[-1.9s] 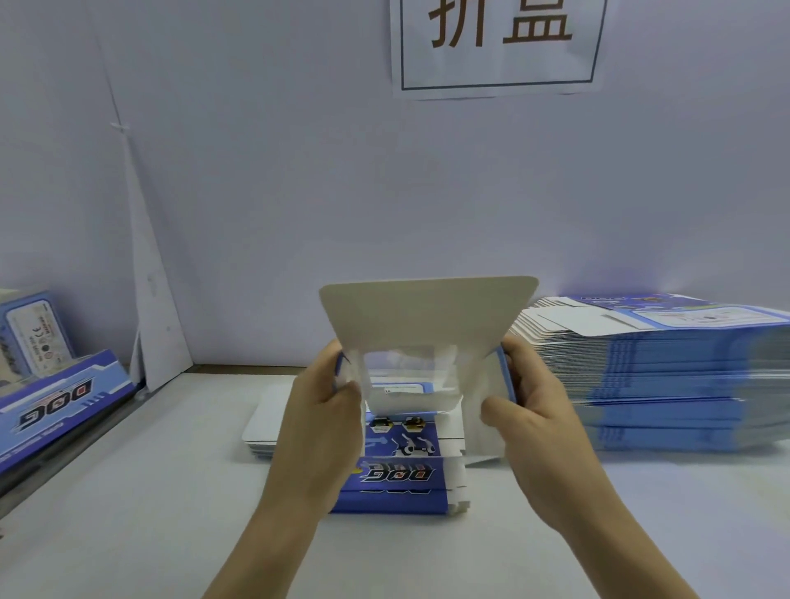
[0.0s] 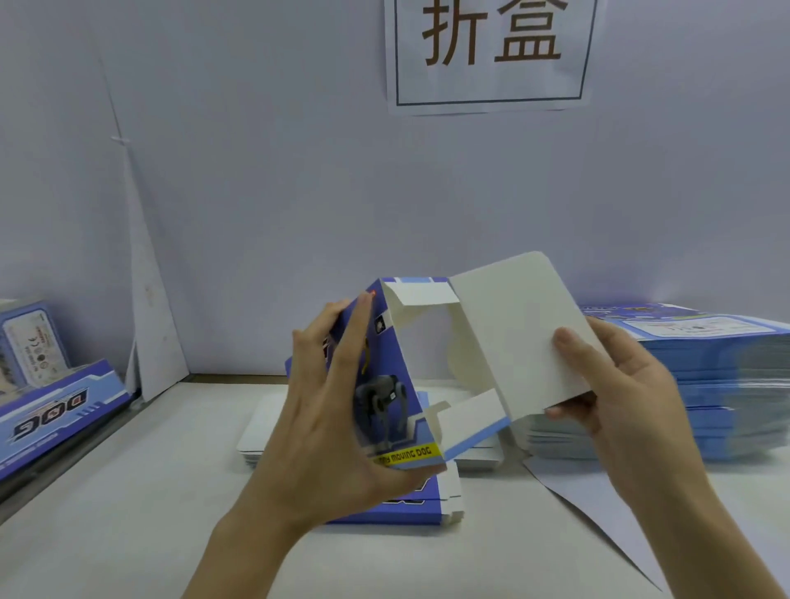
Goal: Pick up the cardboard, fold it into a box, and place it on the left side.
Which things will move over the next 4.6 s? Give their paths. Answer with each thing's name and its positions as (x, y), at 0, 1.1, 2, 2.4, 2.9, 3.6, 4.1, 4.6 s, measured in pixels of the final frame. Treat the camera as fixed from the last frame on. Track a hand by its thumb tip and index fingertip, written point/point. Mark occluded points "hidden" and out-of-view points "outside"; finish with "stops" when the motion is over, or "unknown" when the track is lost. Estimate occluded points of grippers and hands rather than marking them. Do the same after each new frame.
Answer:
blue robot dog cardboard box: (401, 371) (399, 389) (395, 387) (391, 385) (372, 402) (380, 406) (379, 410) (385, 413)
left hand: (446, 463)/(379, 295) (456, 479)/(406, 296) (433, 483)/(392, 301) (442, 466)/(393, 302) (479, 453)/(415, 306) (483, 470)/(418, 307) (480, 489)/(427, 308) (485, 491)/(436, 310)
right hand: (559, 330)/(551, 311) (608, 337)/(509, 364) (556, 336)/(514, 334) (550, 336)/(507, 329) (475, 361)/(459, 303) (444, 381)/(454, 295) (432, 414)/(449, 307) (442, 407)/(450, 301)

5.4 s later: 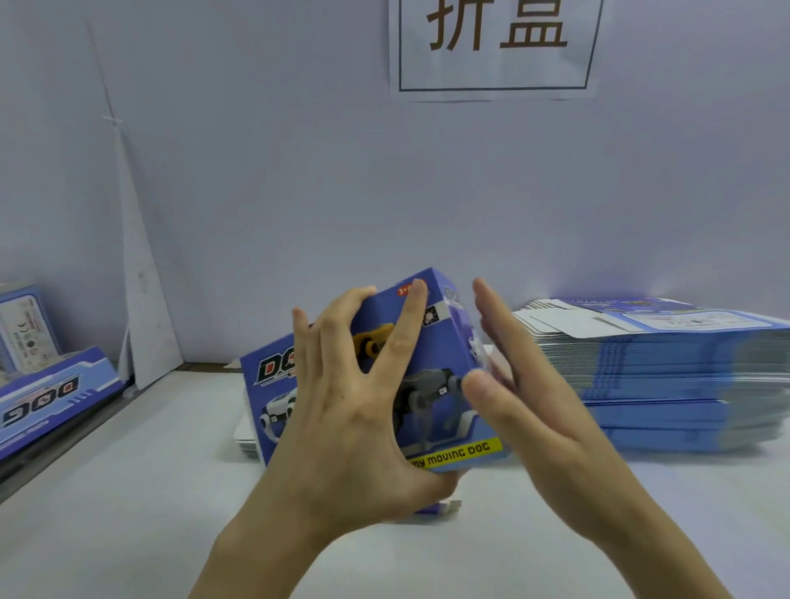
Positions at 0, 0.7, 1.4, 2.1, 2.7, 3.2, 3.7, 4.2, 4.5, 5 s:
blue robot dog cardboard box: (370, 385) (425, 319) (440, 437) (434, 439) (438, 438) (442, 428) (440, 396) (454, 411) (434, 401) (416, 407)
left hand: (467, 466)/(421, 282) (415, 359)/(329, 291) (370, 353)/(365, 391) (350, 338)/(366, 363) (352, 372)/(373, 395) (354, 354)/(378, 365) (450, 477)/(381, 331) (466, 495)/(397, 331) (456, 482)/(393, 313) (452, 484)/(411, 326)
right hand: (460, 385)/(480, 275) (483, 386)/(492, 324) (509, 353)/(496, 390) (500, 360)/(504, 364) (504, 378)/(490, 388) (513, 366)/(503, 369) (540, 332)/(527, 330) (487, 364)/(475, 368) (580, 321)/(587, 293) (587, 325)/(551, 301)

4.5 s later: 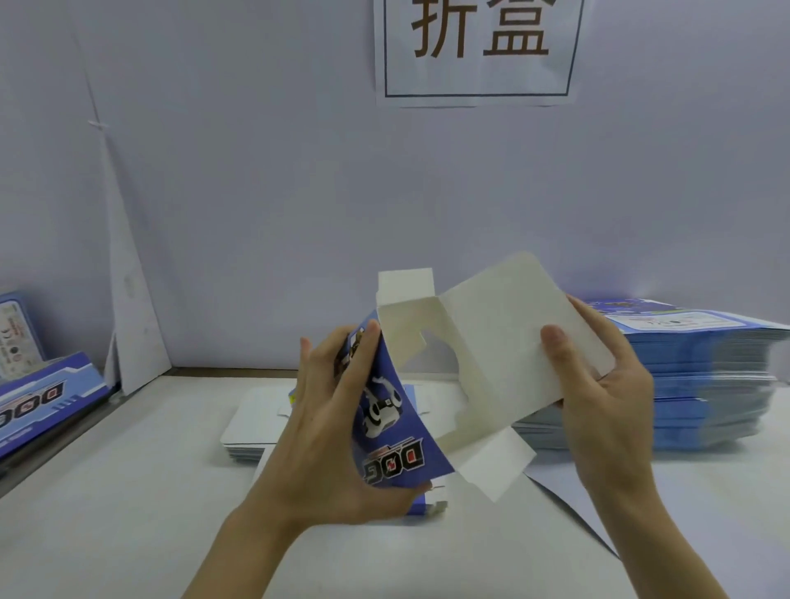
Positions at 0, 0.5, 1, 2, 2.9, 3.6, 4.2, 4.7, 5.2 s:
blue robot dog cardboard box: (407, 401) (392, 408) (375, 398) (259, 378) outside stops
blue robot dog cardboard box: (333, 449) (333, 449) (333, 449) (333, 449) (348, 454) (422, 349) (426, 351) (425, 347) (435, 356)
left hand: (437, 481)/(374, 316) (433, 484)/(392, 328) (413, 467)/(379, 321) (264, 429)/(278, 403) (332, 545)/(366, 510) (328, 330)/(310, 286) (417, 388)/(310, 326) (371, 350)/(339, 322) (370, 356)/(339, 304)
right hand: (556, 322)/(563, 295) (562, 326)/(528, 303) (556, 330)/(522, 331) (397, 446)/(397, 395) (408, 482)/(400, 453) (478, 358)/(482, 322) (470, 352)/(509, 296) (488, 348)/(489, 305) (504, 350)/(486, 331)

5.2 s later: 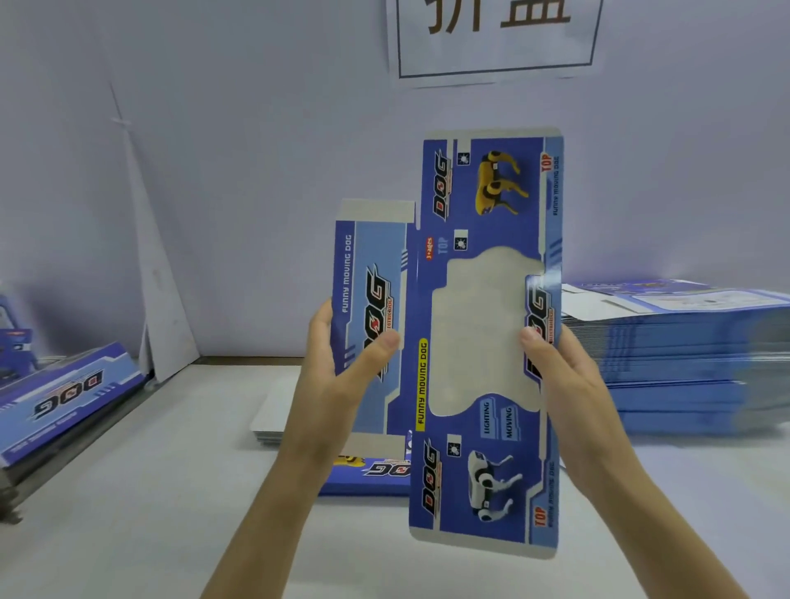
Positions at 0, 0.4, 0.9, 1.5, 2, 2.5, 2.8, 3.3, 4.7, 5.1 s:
blue robot dog cardboard box: (457, 336) (456, 346) (446, 350) (443, 399) (452, 394) (491, 370) (494, 379) (437, 368) (443, 367) (434, 356)
left hand: (390, 338)/(358, 288) (416, 345)/(361, 288) (399, 351)/(295, 252) (405, 364)/(342, 326) (424, 379)/(345, 281) (438, 371)/(404, 337) (517, 405)/(505, 372) (409, 372)/(410, 361) (387, 356)/(396, 357) (393, 349)/(398, 342)
right hand: (528, 331)/(508, 312) (515, 339)/(500, 311) (506, 354)/(490, 332) (469, 367)/(476, 359) (474, 372)/(469, 338) (539, 327)/(521, 328) (511, 330)/(504, 295) (495, 374)/(498, 351) (515, 363)/(498, 351) (511, 345)/(511, 321)

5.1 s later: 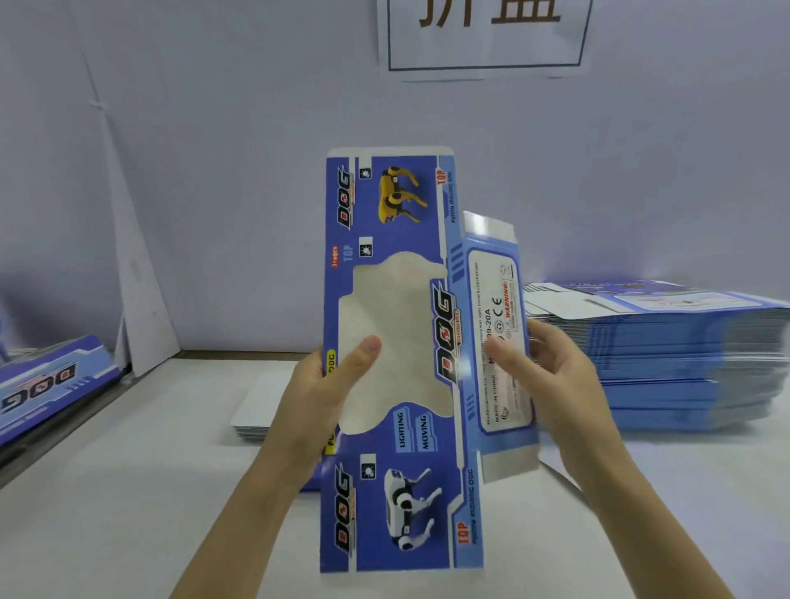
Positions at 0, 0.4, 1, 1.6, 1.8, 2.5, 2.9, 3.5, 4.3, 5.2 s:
blue robot dog cardboard box: (417, 352) (428, 363) (432, 368) (437, 348) (474, 388) (464, 435) (452, 444) (455, 446) (447, 453) (460, 326)
left hand: (376, 344)/(381, 338) (419, 376)/(408, 345) (406, 368)/(401, 343) (330, 291)/(396, 339) (426, 365)/(385, 265) (414, 378)/(377, 273) (388, 367)/(367, 258) (372, 363)/(368, 258) (360, 358)/(342, 381) (511, 456)/(363, 262)
right hand: (493, 341)/(495, 318) (469, 358)/(477, 318) (469, 358)/(474, 314) (472, 384)/(484, 286) (533, 328)/(512, 272) (521, 361)/(513, 326) (515, 361)/(509, 345) (531, 373)/(518, 321) (517, 375)/(501, 326) (616, 287)/(618, 249)

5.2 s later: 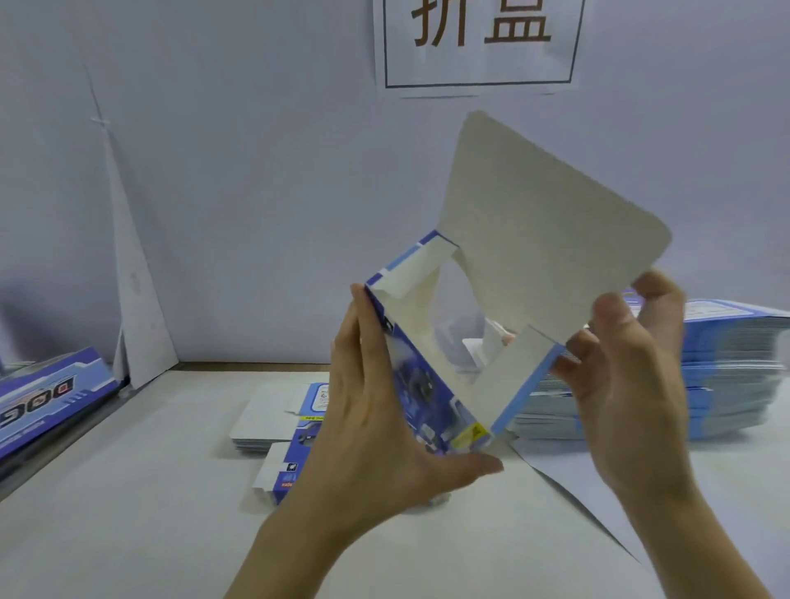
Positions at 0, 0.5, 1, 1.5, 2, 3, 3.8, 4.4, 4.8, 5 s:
blue robot dog cardboard box: (457, 340) (465, 356) (472, 372) (435, 359) (413, 376) (406, 385) (398, 398) (393, 406) (377, 400) (373, 401)

